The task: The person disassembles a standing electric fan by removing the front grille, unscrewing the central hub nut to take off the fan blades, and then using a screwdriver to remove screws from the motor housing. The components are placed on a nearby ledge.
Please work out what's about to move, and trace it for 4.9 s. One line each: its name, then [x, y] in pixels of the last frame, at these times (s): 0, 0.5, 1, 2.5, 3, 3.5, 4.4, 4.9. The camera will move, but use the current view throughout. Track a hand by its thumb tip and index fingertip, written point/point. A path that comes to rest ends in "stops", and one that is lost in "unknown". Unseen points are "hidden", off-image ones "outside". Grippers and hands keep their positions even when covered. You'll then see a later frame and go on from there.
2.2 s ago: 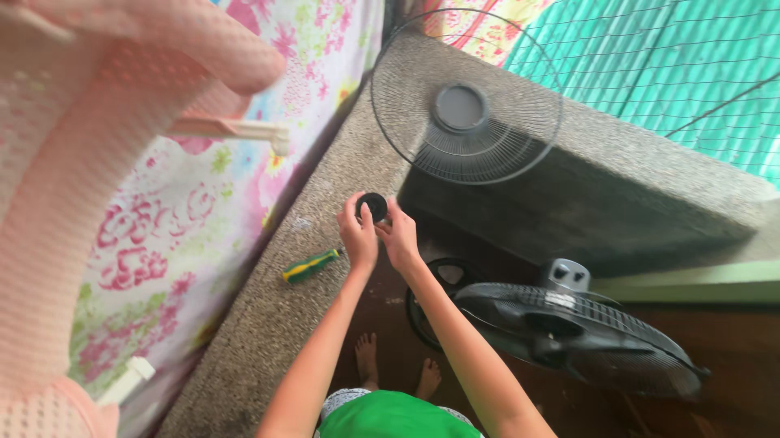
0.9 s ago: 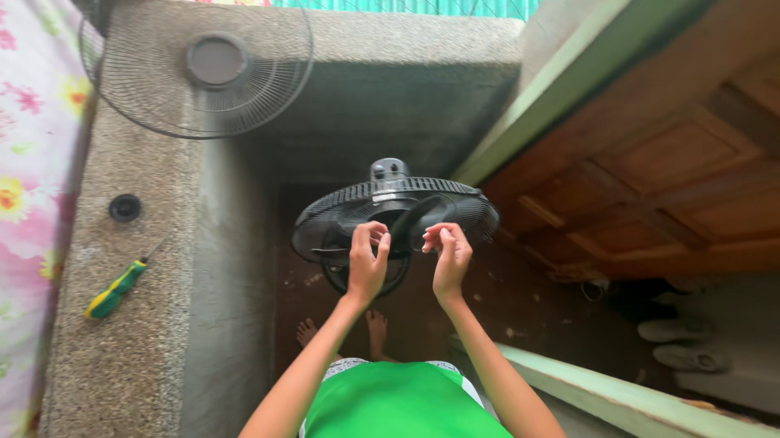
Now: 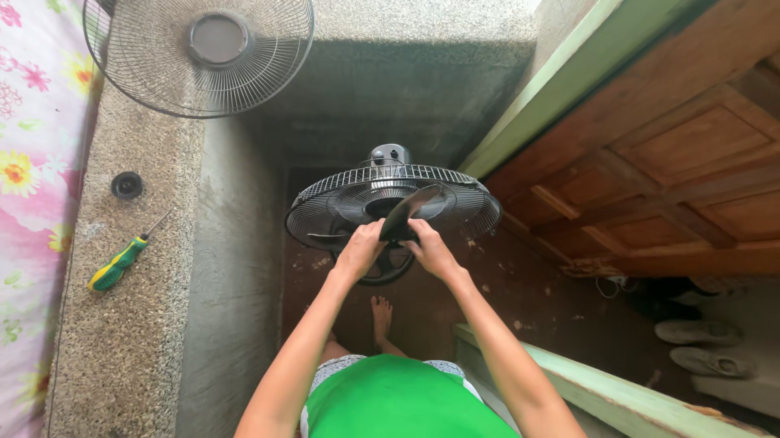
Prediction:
black three-blade fan propeller: [394, 230] [396, 227] [394, 246] [125, 68] [185, 30] [187, 14] [162, 13] [162, 13]
rear wire fan grille: [392, 204] [392, 204] [392, 204] [392, 204] hidden hidden [366, 193] [366, 200]
left hand: [386, 245]/[388, 223] [392, 244]/[389, 219] [388, 264]/[385, 240] [130, 69]/[121, 75] [184, 33]/[180, 43] [187, 18]/[177, 10] [334, 173]/[326, 149] [336, 183]/[332, 161]
right hand: [405, 245]/[405, 221] [407, 243]/[411, 219] [408, 258]/[411, 236] [156, 69]/[184, 79] [206, 34]/[226, 54] [214, 13]/[219, 12] [374, 183]/[371, 196] [369, 209]/[371, 219]

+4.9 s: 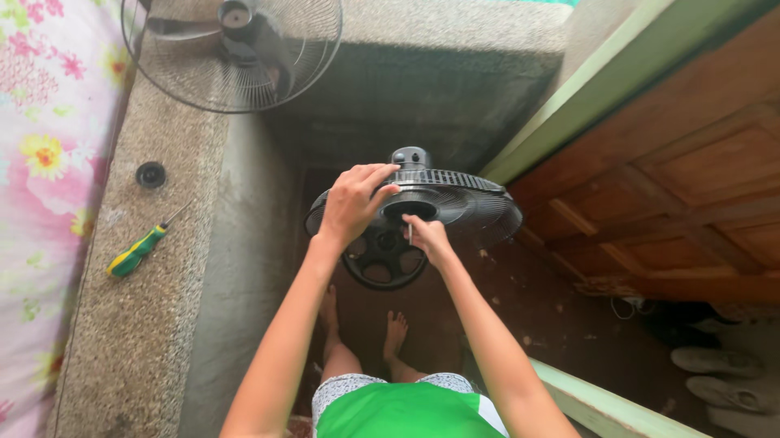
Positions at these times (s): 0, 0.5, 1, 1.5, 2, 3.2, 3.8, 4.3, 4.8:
right hand: [408, 216]/[407, 226] [412, 216]/[407, 220] [413, 218]/[411, 223] [407, 219]/[413, 226] [402, 221]/[428, 219] [438, 234]/[424, 232] [430, 235]/[413, 232] [429, 229]/[412, 230] [425, 223]/[408, 226]

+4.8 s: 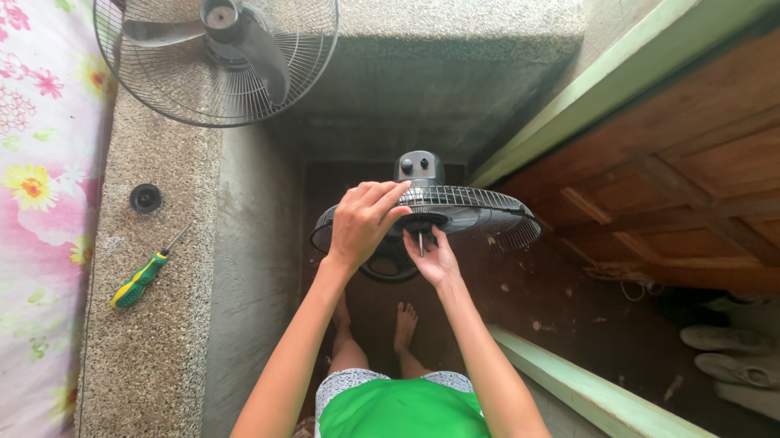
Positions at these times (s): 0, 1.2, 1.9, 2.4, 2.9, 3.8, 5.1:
black notched ring nut: [419, 225] [419, 227] [421, 234] [428, 245] [377, 250] [149, 156] [138, 166]
left hand: [409, 210]/[404, 182] [411, 209]/[406, 183] [409, 212]/[405, 185] [414, 208]/[409, 183] [389, 259]/[379, 220] [165, 170]/[127, 148] [353, 221]/[353, 198]
right hand: [433, 227]/[416, 230] [436, 231]/[422, 233] [432, 231]/[420, 231] [452, 234]/[423, 238] [409, 216]/[374, 227] [194, 146]/[185, 150] [407, 241]/[416, 192]

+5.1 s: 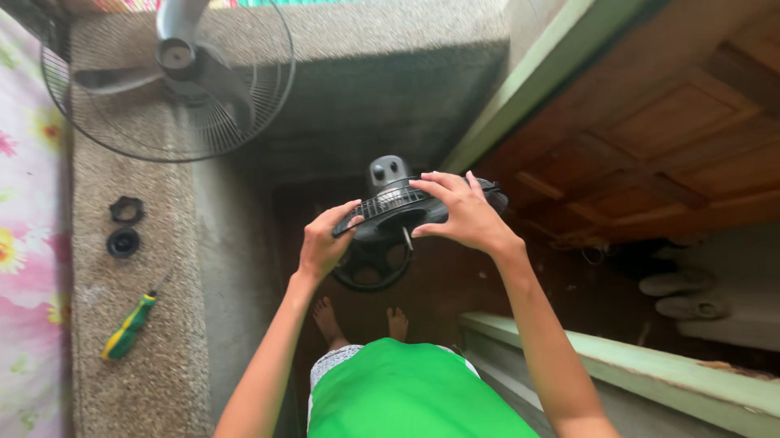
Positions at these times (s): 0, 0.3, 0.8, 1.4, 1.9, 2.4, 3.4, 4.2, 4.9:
rear wire fan grille: [412, 214] [407, 230] [402, 267] [377, 266] [367, 260] [299, 185] [192, 78] [187, 78] [158, 57]
left hand: [361, 223]/[358, 202] [358, 243]/[359, 222] [353, 276]/[342, 254] [243, 312]/[241, 309] [200, 296]/[226, 301] [107, 136]/[122, 172] [34, 77]/[28, 71] [64, 93]/[19, 82] [46, 99]/[62, 120]
right hand: [417, 230]/[418, 185] [434, 213]/[424, 199] [470, 245]/[431, 222] [431, 192]/[409, 171] [451, 160]/[447, 145] [379, 49]/[383, 71] [288, 8]/[291, 27] [275, 28]/outside [277, 30]/[288, 54]

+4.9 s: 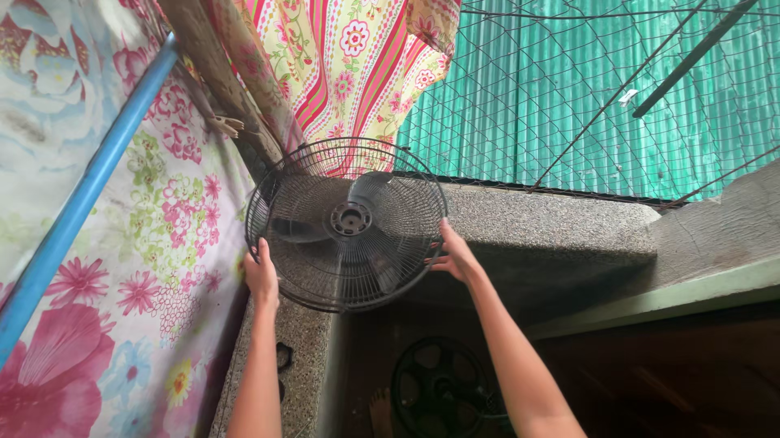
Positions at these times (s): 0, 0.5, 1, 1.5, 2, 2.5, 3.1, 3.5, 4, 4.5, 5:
rear wire fan grille: [350, 221] [351, 223] [363, 232] stops
green and yellow screwdriver: outside outside outside outside outside outside outside outside outside outside [550, 375]
black power cord: hidden hidden hidden outside outside [526, 413] [585, 416] [553, 426] [508, 424] outside outside
left hand: [263, 240]/[260, 249] [265, 252]/[248, 258] [294, 306]/[278, 306] outside/[502, 437] [479, 427]/[471, 406] [494, 429]/[484, 416] outside outside outside [557, 437]/[550, 418] [516, 384]/[511, 365]
right hand: [447, 218]/[442, 225] [445, 226]/[444, 226] [483, 263]/[482, 256] [568, 437]/[555, 430] outside [553, 432]/[541, 434] outside outside outside outside/[553, 437] [529, 378]/[538, 367]

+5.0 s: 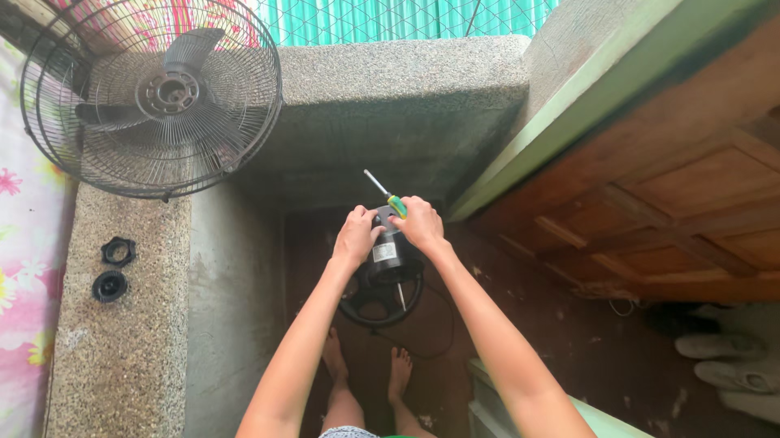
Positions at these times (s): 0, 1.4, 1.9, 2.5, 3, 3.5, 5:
green and yellow screwdriver: [395, 203] [412, 222] [431, 218] [439, 212] [420, 195] [380, 173] [385, 167]
small black control knob: [375, 220] [366, 219] [354, 242] hidden hidden hidden hidden
left hand: [383, 230]/[377, 213] [353, 219]/[371, 207] [354, 225]/[359, 233] [398, 223]/[396, 210] stops
right hand: [389, 219]/[400, 208] [404, 204]/[400, 214] [417, 220]/[420, 219] [437, 231]/[449, 211] [432, 213]/[427, 198] [383, 194]/[388, 173] [381, 191]/[384, 162]

